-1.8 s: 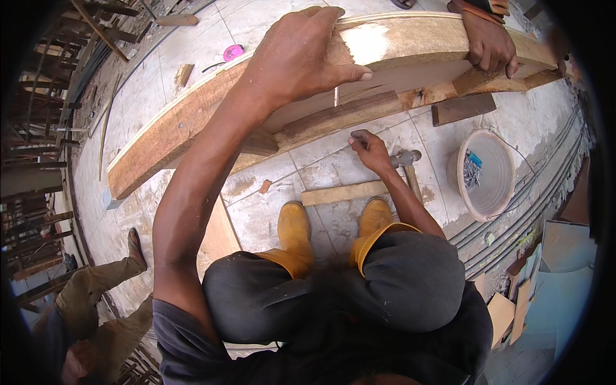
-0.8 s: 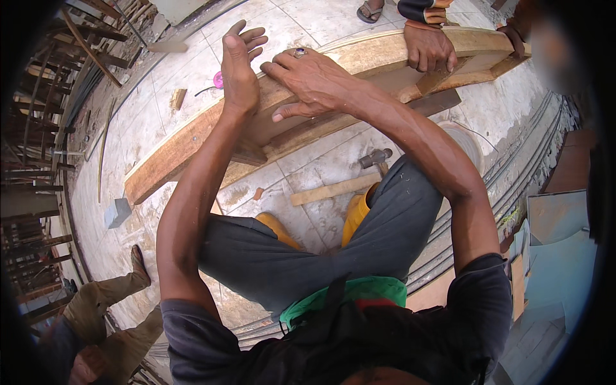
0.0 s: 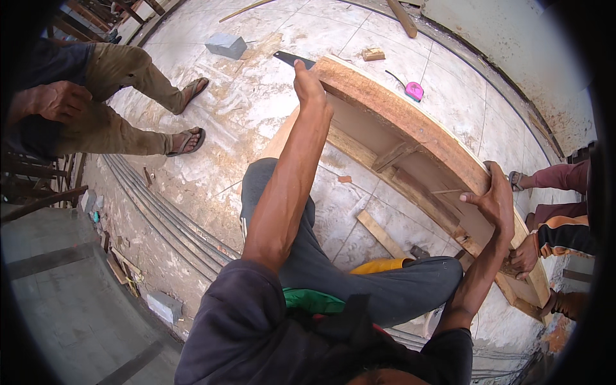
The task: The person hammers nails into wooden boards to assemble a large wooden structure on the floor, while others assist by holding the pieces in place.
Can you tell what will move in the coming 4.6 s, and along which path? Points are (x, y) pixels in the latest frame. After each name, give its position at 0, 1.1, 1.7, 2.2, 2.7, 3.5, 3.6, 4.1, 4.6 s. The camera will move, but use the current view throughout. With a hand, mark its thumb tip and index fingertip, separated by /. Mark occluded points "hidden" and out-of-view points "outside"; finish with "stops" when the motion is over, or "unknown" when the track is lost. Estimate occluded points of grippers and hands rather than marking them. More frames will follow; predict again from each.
short plywood panel with timber frame: (399, 144) (334, 56) (333, 88) (361, 105) (392, 135) (429, 155) (430, 152) (431, 149) (430, 154)
left hand: (299, 60)/(307, 69) (299, 50)/(264, 34) (274, 46)/(275, 33) (350, 92)/(376, 58) (395, 118)/(419, 90) (425, 147)/(454, 122) (425, 143)/(454, 119) (414, 147)/(446, 122) (426, 168)/(458, 134)
right hand: (467, 200)/(489, 168) (362, 60)/(379, 24) (387, 152)/(398, 144) (353, 153)/(350, 160) (395, 188)/(399, 194) (400, 190)/(400, 197) (399, 187)/(399, 193) (402, 183)/(394, 187) (401, 188)/(399, 192)

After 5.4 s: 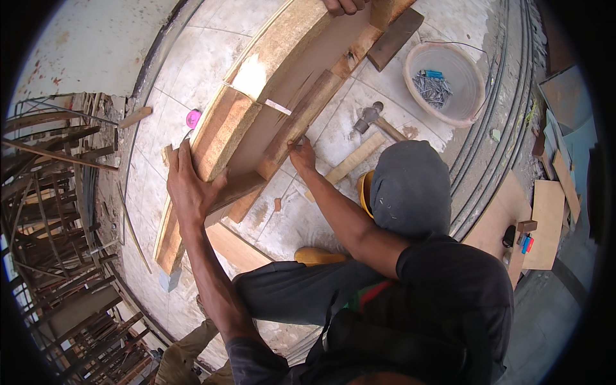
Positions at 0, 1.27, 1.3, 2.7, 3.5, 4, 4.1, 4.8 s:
short plywood panel with timber frame: (219, 168) (209, 172) (210, 171) (201, 189) (198, 191) (203, 188) (204, 180) (232, 159)
left hand: (223, 170)/(185, 140) (248, 165)/(202, 145) (249, 165)/(202, 145) (238, 169)/(198, 126) (246, 156)/(203, 126) (248, 172)/(208, 138) (251, 176)/(213, 137) (222, 180)/(219, 167)
right hand: (288, 141)/(304, 135) (280, 155)/(283, 146) (278, 158)/(280, 148) (242, 65)/(260, 53) (243, 60)/(263, 52) (252, 66)/(261, 58) (260, 67)/(268, 58) (251, 71)/(282, 65)

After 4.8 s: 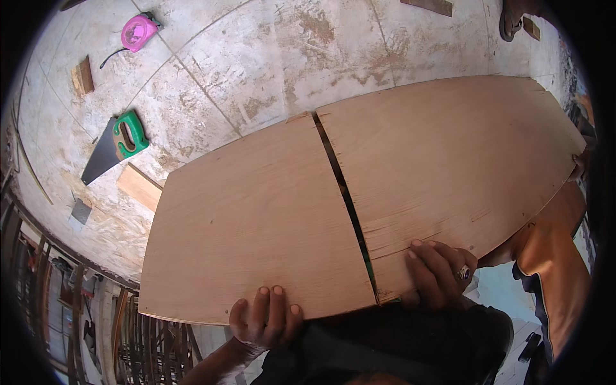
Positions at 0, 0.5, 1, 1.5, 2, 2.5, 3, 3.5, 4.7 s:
short plywood panel with timber frame: (255, 226) (256, 260) (226, 280) (222, 274) (229, 292) (197, 254) (182, 235) (140, 320) (156, 249)
left hand: (291, 308)/(290, 301) (290, 289)/(291, 279) (271, 257)/(295, 262) (261, 246)/(289, 246) (270, 265)/(268, 296) (140, 253)/(124, 233) (139, 206)/(133, 201) (109, 367)/(101, 366) (152, 319)/(122, 333)
right hand: (403, 292)/(416, 255) (400, 262)/(411, 243) (405, 247)/(424, 212) (398, 255)/(417, 209) (404, 272)/(427, 240) (287, 270)/(265, 296) (240, 282)/(203, 297) (202, 264)/(188, 243) (215, 188)/(215, 164)

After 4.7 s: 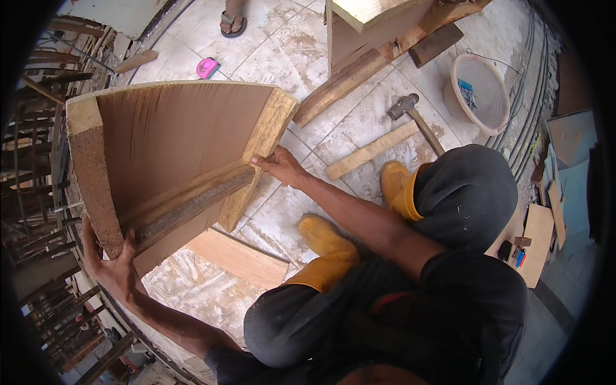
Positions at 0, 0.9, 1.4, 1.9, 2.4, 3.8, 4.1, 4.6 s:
short plywood panel with timber frame: (178, 164) (220, 167) (248, 100) (253, 103) (255, 94) (225, 113) (222, 112) (217, 113)
left hand: (126, 233)/(88, 214) (178, 187)/(143, 158) (220, 116)/(190, 68) (245, 110)/(189, 69) (255, 107)/(200, 70) (322, 55)/(276, 26) (319, 56)/(278, 25) (316, 60)/(278, 32)
right hand: (255, 158)/(258, 148) (291, 186)/(292, 178) (289, 163)/(298, 157) (305, 114)/(326, 110) (307, 116)/(325, 115) outside outside outside

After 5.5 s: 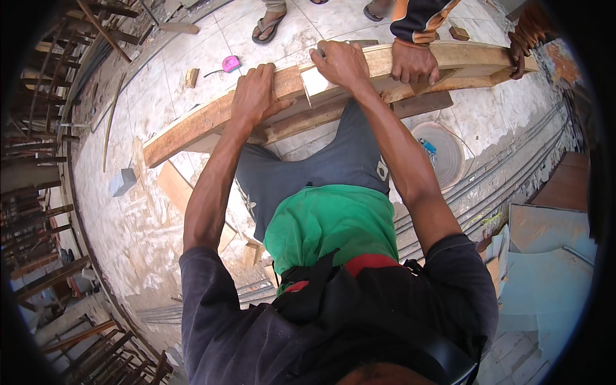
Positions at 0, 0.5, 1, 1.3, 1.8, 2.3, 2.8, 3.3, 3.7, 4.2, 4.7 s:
left hand: (292, 100)/(273, 73) (297, 104)/(276, 78) (297, 102)/(275, 75) (298, 103)/(275, 77) (300, 105)/(275, 76) (311, 101)/(292, 62) (306, 102)/(294, 63) (306, 106)/(295, 64) (314, 105)/(292, 68) (309, 93)/(290, 63) (313, 91)/(294, 70)
right hand: (316, 51)/(325, 56) (313, 50)/(323, 54) (311, 48)/(321, 49) (309, 47)/(320, 48) (310, 44)/(323, 50) (302, 57)/(311, 55) (300, 66)/(309, 61) (300, 67)/(311, 66) (309, 51)/(313, 54) (297, 52)/(309, 53) (301, 55)/(311, 52)

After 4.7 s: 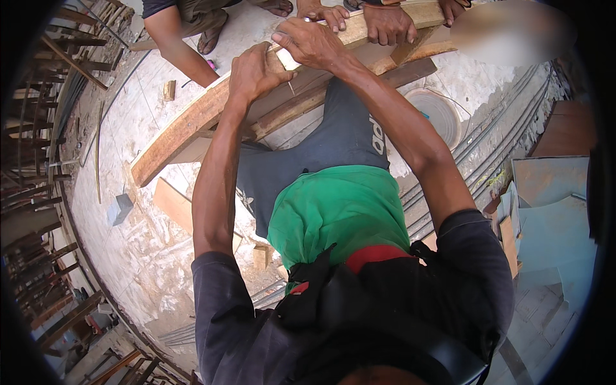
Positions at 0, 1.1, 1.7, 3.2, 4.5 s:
short plywood panel with timber frame: (202, 116) (213, 108) (234, 91) (195, 113) (221, 120)
left hand: (294, 75)/(271, 57) (297, 91)/(276, 53) (295, 76)/(284, 62) (278, 58)/(256, 20) (270, 136)/(260, 124)
right hand: (275, 39)/(285, 35) (289, 57)/(295, 47) (299, 62)/(295, 48) (288, 81)/(267, 47) (291, 80)/(265, 47)

